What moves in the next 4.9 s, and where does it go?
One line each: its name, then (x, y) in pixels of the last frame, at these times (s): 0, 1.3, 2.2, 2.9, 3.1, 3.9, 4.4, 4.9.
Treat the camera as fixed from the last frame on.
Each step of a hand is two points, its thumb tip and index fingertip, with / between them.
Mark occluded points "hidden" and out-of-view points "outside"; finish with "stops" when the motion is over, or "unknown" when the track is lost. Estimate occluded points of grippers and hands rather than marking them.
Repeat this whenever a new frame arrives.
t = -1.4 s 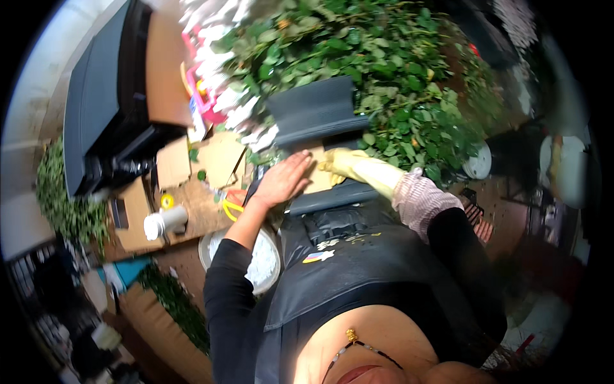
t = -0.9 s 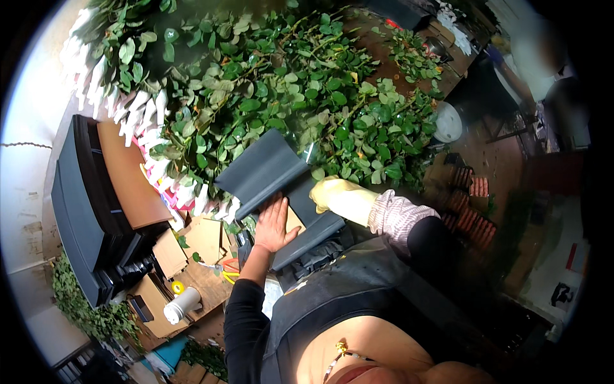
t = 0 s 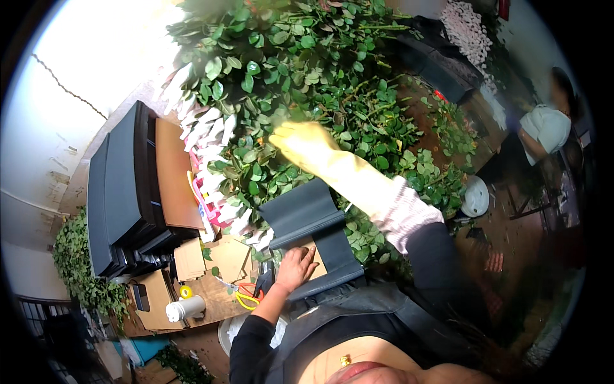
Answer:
leafy long-stemmed rose: hidden (374, 228) (357, 250) (355, 257) stops
leafy long-stemmed rose: hidden hidden hidden (370, 231) (373, 229) (363, 246) (360, 240) (367, 241)
white mesh bud sleeve: hidden (321, 247) (312, 270) (314, 270) (313, 270) hidden hidden hidden
left hand: (315, 265)/(314, 249) (317, 265)/(305, 238) (310, 276)/(310, 264) (309, 276)/(308, 266) (309, 276)/(308, 266) (318, 273)/(310, 248) (317, 275)/(312, 254) (309, 277)/(305, 257)
right hand: (286, 148)/(279, 141) (378, 185)/(373, 178) (373, 255)/(368, 243) (380, 217)/(378, 205) (378, 227)/(383, 208) (379, 239)/(369, 236) (372, 235)/(370, 233) (371, 256)/(371, 246)

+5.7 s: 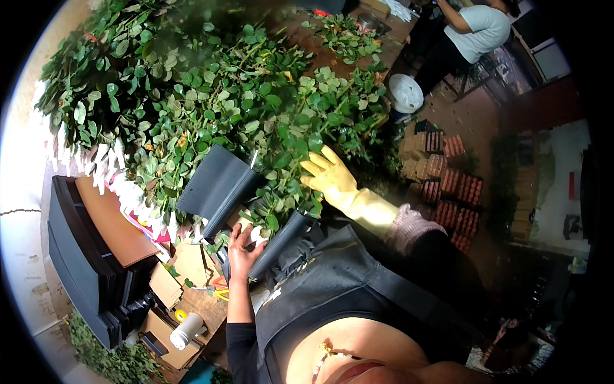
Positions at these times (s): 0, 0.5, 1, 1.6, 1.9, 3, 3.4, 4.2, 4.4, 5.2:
leafy long-stemmed rose: (293, 182) (299, 174) (284, 196) (284, 196) (284, 196) (284, 196) (284, 196) (284, 196) (284, 196) hidden
leafy long-stemmed rose: hidden hidden hidden (200, 128) (174, 140) (283, 188) (283, 188) (283, 188) (283, 188) hidden
leafy long-stemmed rose: hidden hidden hidden hidden hidden (199, 131) (190, 144) (215, 153) (223, 134) (291, 161)
left hand: (264, 245)/(250, 227) (264, 244)/(251, 228) (269, 244)/(256, 229) (266, 230)/(258, 226) (266, 229)/(261, 224) (255, 225)/(247, 222) (254, 226)/(249, 221) (256, 226)/(239, 215) (255, 226)/(238, 216) (253, 228)/(241, 221)
right hand: (314, 184)/(304, 178) (326, 174)/(313, 168) (305, 174)/(300, 157) (201, 129)/(199, 128) (199, 119)/(166, 127) (198, 136)/(195, 136) (187, 122)/(180, 127) (307, 155)/(301, 152) (242, 127)/(232, 122) (308, 145)/(297, 143)

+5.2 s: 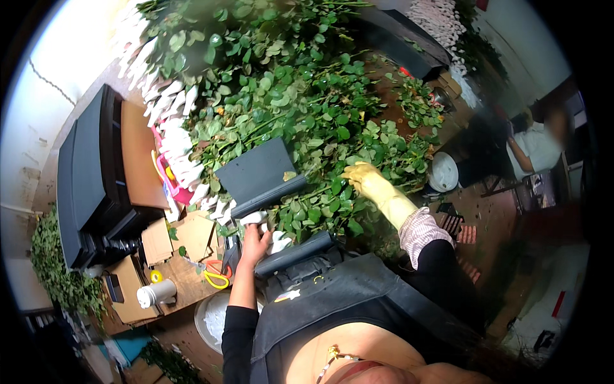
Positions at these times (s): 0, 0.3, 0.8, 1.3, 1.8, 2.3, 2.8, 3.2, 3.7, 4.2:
leafy long-stemmed rose: (311, 227) (311, 227) (311, 227) (311, 227) (311, 227) (311, 227) (311, 227) (311, 227) (311, 227) (301, 234)
leafy long-stemmed rose: (331, 188) (302, 202) (299, 200) (299, 203) hidden hidden hidden hidden (298, 201) hidden
white mesh bud sleeve: (253, 218) (258, 216) (267, 211) (242, 248) hidden hidden hidden hidden hidden hidden
white mesh bud sleeve: hidden hidden (265, 226) (265, 226) (265, 226) (265, 226) (257, 229) (252, 245) (237, 258) (255, 252)
white mesh bud sleeve: hidden hidden (269, 236) (269, 236) (269, 236) (269, 236) (269, 236) (270, 236) (248, 262) hidden
left hand: (269, 231)/(260, 220) (274, 229)/(264, 217) (275, 222)/(265, 217) (234, 234)/(238, 241) (257, 218)/(261, 222) (243, 235)/(243, 241) (246, 232)/(250, 237) (265, 238)/(261, 246) (251, 251)/(249, 253) (275, 245)/(275, 250)
right hand: (352, 181)/(344, 175) (319, 207)/(308, 190) (289, 210)/(291, 202) (288, 212)/(290, 205) (292, 209)/(292, 206) (288, 218)/(288, 206) (291, 217)/(289, 207) (295, 230)/(289, 206) (290, 225)/(287, 206) (298, 240)/(297, 234)

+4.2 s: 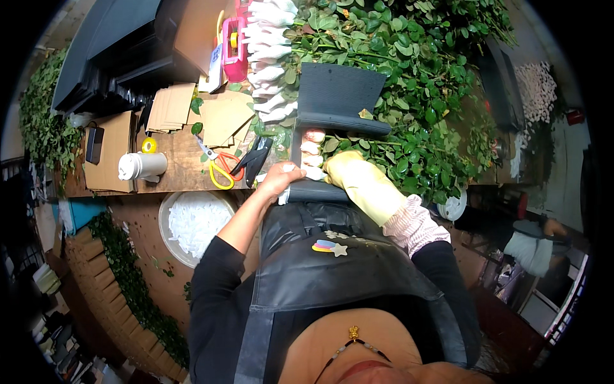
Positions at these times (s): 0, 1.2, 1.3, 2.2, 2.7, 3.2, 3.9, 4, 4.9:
left hand: (304, 172)/(299, 176) (304, 176)/(298, 142) (302, 175)/(298, 142) (311, 183)/(302, 141) (313, 169)/(300, 141) (311, 159)/(302, 148) (313, 157)/(299, 135) (313, 149)/(302, 136) (307, 152)/(300, 141)
right hand: (330, 180)/(330, 173) (329, 181)/(334, 179) (327, 183)/(329, 180) (322, 169)/(322, 162) (326, 169)/(328, 160) (322, 158)/(325, 142) (318, 150)/(320, 145) (320, 149)/(321, 143) (310, 143)/(311, 138)

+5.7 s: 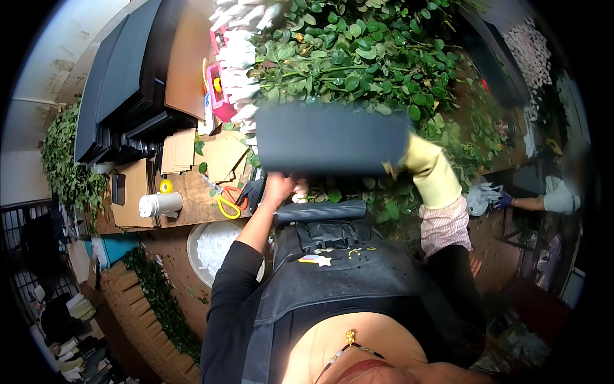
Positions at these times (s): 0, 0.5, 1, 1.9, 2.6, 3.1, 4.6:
black corrugated wrapping sheet: (328, 149) (322, 189) (322, 175) stops
small brown cardboard piece: (224, 156) (224, 156) (224, 156) (287, 178) (310, 178) (307, 178) (308, 170)
left hand: (299, 173)/(289, 159) (294, 183)/(288, 174) (326, 196)/(333, 162) (332, 194)/(335, 165) (284, 185)/(293, 170) (299, 189)/(305, 178) (289, 194)/(302, 165)
right hand: (370, 146)/(357, 145) (330, 192)/(326, 167) (325, 218)/(325, 203) (299, 174)/(299, 167) (319, 181)/(327, 188) (324, 196)/(326, 190) (402, 195)/(391, 188)

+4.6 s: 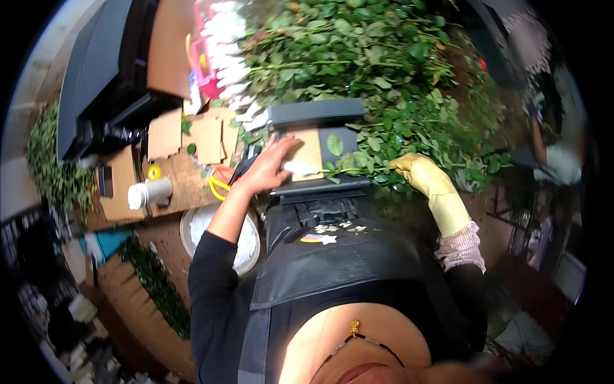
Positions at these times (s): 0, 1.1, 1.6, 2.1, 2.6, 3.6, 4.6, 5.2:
leafy long-stemmed rose: hidden (359, 82) (379, 161) (368, 157) stops
leafy long-stemmed rose: hidden hidden hidden (339, 59) (321, 65) (322, 14) (382, 145) (478, 121)
left hand: (285, 172)/(298, 140) (306, 182)/(306, 155) (304, 183)/(308, 155) (301, 183)/(305, 156) (299, 168)/(302, 157) (305, 167)/(308, 157) (305, 168)/(303, 142) (305, 167)/(300, 161)
right hand: (402, 170)/(391, 163) (401, 93)/(388, 77) (399, 165)/(388, 159) (389, 96)/(387, 86) (345, 65)/(333, 58) (338, 18)/(330, 6) (387, 147)/(377, 142) (477, 119)/(476, 103)

